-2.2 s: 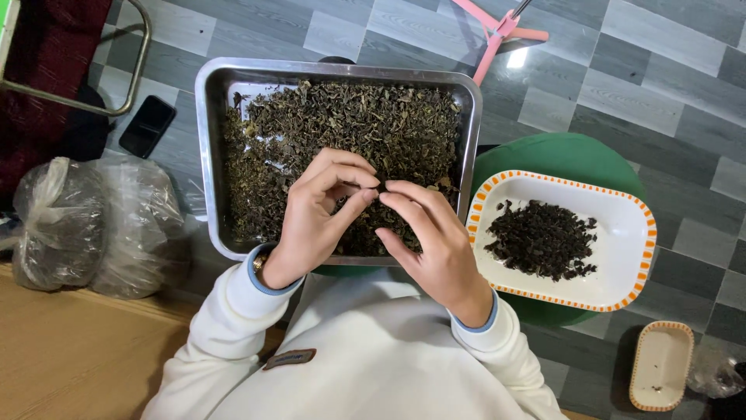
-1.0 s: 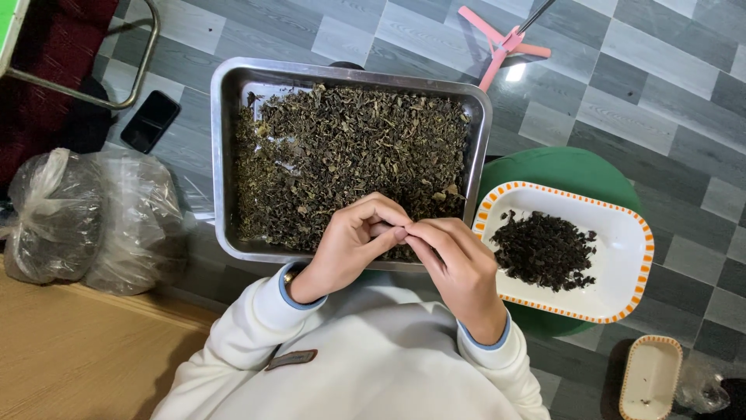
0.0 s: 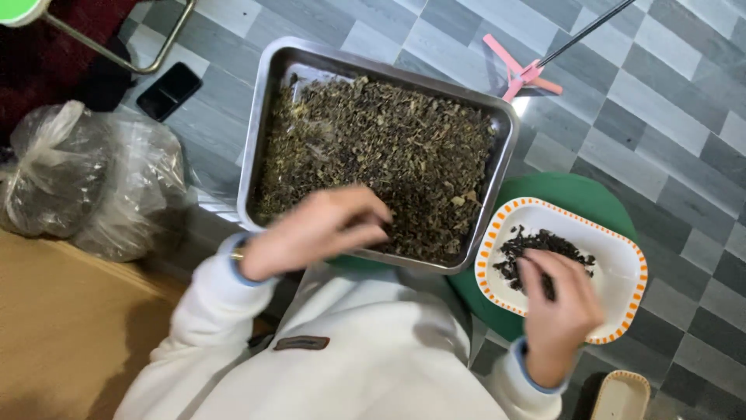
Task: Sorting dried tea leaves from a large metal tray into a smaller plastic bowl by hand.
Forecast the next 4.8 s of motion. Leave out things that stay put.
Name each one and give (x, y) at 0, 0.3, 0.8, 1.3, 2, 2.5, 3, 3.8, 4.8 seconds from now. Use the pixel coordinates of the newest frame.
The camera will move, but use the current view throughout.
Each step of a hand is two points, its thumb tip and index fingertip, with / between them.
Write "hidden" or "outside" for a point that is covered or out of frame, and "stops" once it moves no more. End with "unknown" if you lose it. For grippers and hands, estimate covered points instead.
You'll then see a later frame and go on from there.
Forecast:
left hand: (378, 233)/(382, 218) (318, 211)/(290, 161) (362, 225)/(363, 159) (391, 199)/(401, 136) (396, 166)/(408, 150) (341, 226)/(316, 197) (381, 227)/(381, 169) (409, 208)/(412, 135) (413, 212)/(415, 157)
right hand: (521, 261)/(535, 253) (575, 283)/(587, 272) (549, 272)/(563, 262) (539, 265)/(553, 256) (541, 266)/(554, 257) (535, 263)/(547, 254) (508, 256)/(515, 251) (431, 217)/(457, 185) (417, 218)/(437, 181)

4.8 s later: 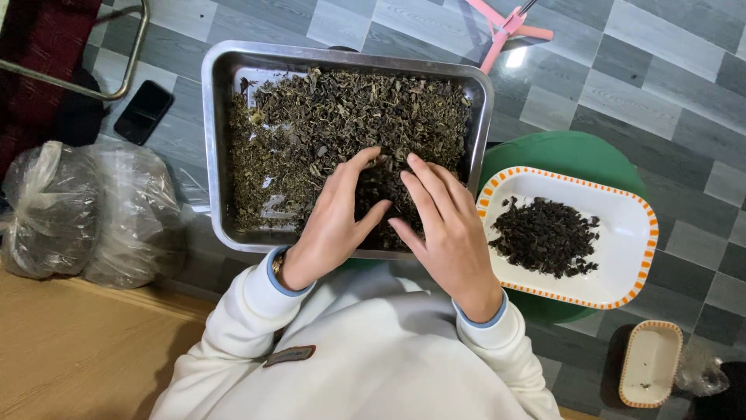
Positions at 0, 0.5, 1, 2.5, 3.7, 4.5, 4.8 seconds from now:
left hand: (385, 205)/(377, 148) (371, 164)/(375, 136) (390, 117)/(390, 105) (384, 167)/(401, 152) (358, 161)/(356, 147) (372, 140)/(381, 134) (380, 146)/(384, 143)
right hand: (388, 213)/(401, 172) (400, 216)/(418, 175) (411, 224)/(428, 189) (429, 235)/(422, 160) (559, 232)/(556, 225) (555, 238)/(560, 232) (553, 240)/(558, 233)

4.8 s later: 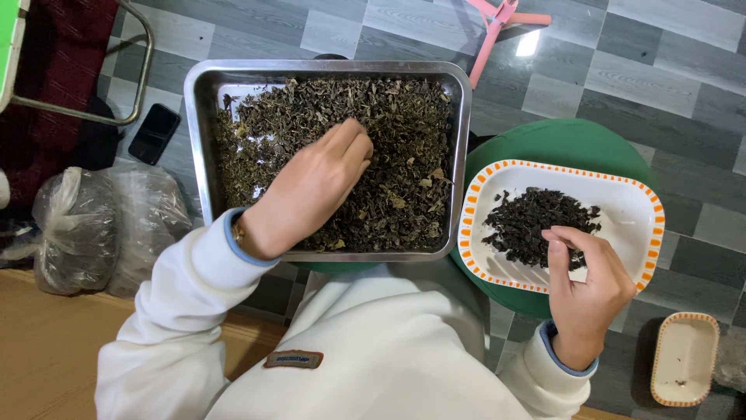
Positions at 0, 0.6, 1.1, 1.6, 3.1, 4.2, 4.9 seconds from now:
left hand: (359, 157)/(361, 154) (353, 170)/(362, 150) (369, 187)/(384, 166) (360, 187)/(381, 172) (388, 231)/(390, 232) (338, 148)/(349, 139) (375, 216)/(379, 208)
right hand: (553, 239)/(557, 231) (543, 239)/(550, 232) (544, 243)/(550, 234) (542, 245)/(550, 235) (469, 247)/(473, 244) (533, 245)/(540, 240) (430, 239)/(430, 222)

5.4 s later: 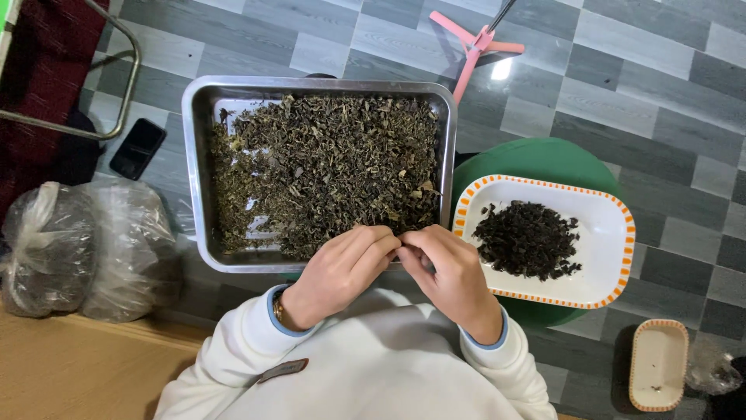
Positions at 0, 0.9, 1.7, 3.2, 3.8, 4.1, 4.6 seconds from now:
small dark dried tea leaf: hidden hidden (369, 198) (372, 204) (378, 210) stops
left hand: (395, 246)/(401, 238) (372, 218)/(359, 193) (361, 210)/(365, 187) (367, 210)/(367, 202) (372, 212)/(374, 208) (371, 210)/(374, 205) (375, 215)/(380, 206)
right hand: (401, 242)/(401, 244) (388, 216)/(402, 186) (379, 214)/(375, 184) (385, 204)/(377, 200) (388, 209)/(384, 208) stops

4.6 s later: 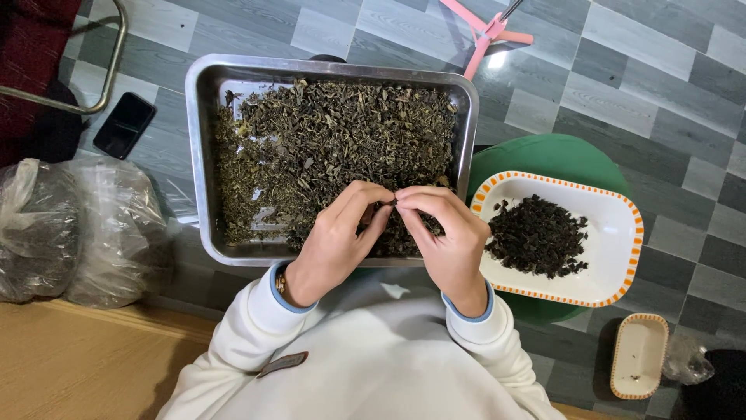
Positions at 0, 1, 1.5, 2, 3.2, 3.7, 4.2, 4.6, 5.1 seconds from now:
small dark dried tea leaf: (394, 201) (388, 198) (386, 203) (388, 205) (392, 209) (399, 215) hidden hidden hidden
left hand: (387, 205)/(394, 196) (377, 199)/(382, 196) (379, 205)/(385, 200) (379, 205)/(385, 203) (382, 207)/(386, 203) (394, 215)/(397, 210) (312, 173)/(309, 169) (331, 151)/(331, 133) (324, 131)/(322, 117)
right hand: (403, 197)/(398, 202) (395, 200)/(393, 194) (396, 196)/(388, 199) (395, 196)/(393, 206) (397, 205)/(400, 207) (407, 215)/(402, 216) (546, 234)/(552, 227) (520, 231)/(529, 226) (520, 234)/(528, 226)

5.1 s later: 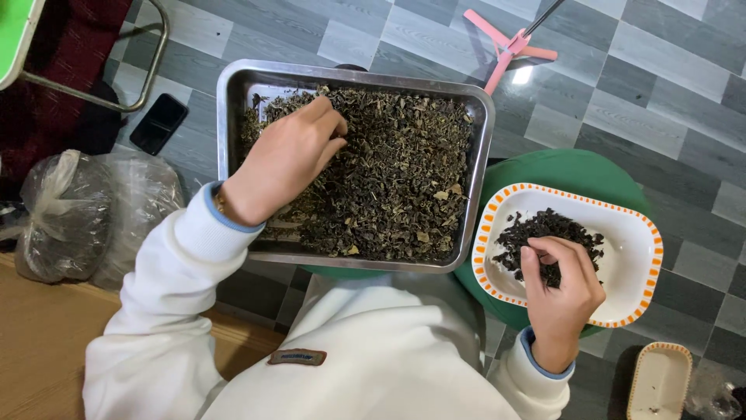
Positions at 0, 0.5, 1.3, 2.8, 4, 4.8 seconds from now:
left hand: (338, 141)/(337, 128) (350, 140)/(346, 134) (360, 212)/(366, 215) (366, 219)/(373, 216) (366, 220)/(366, 222) (365, 223)/(369, 221)
right hand: (527, 250)/(535, 243) (526, 251)/(537, 242) (378, 213)/(375, 202) (380, 213)/(378, 216) (375, 222)/(374, 227) (376, 219)/(377, 218)

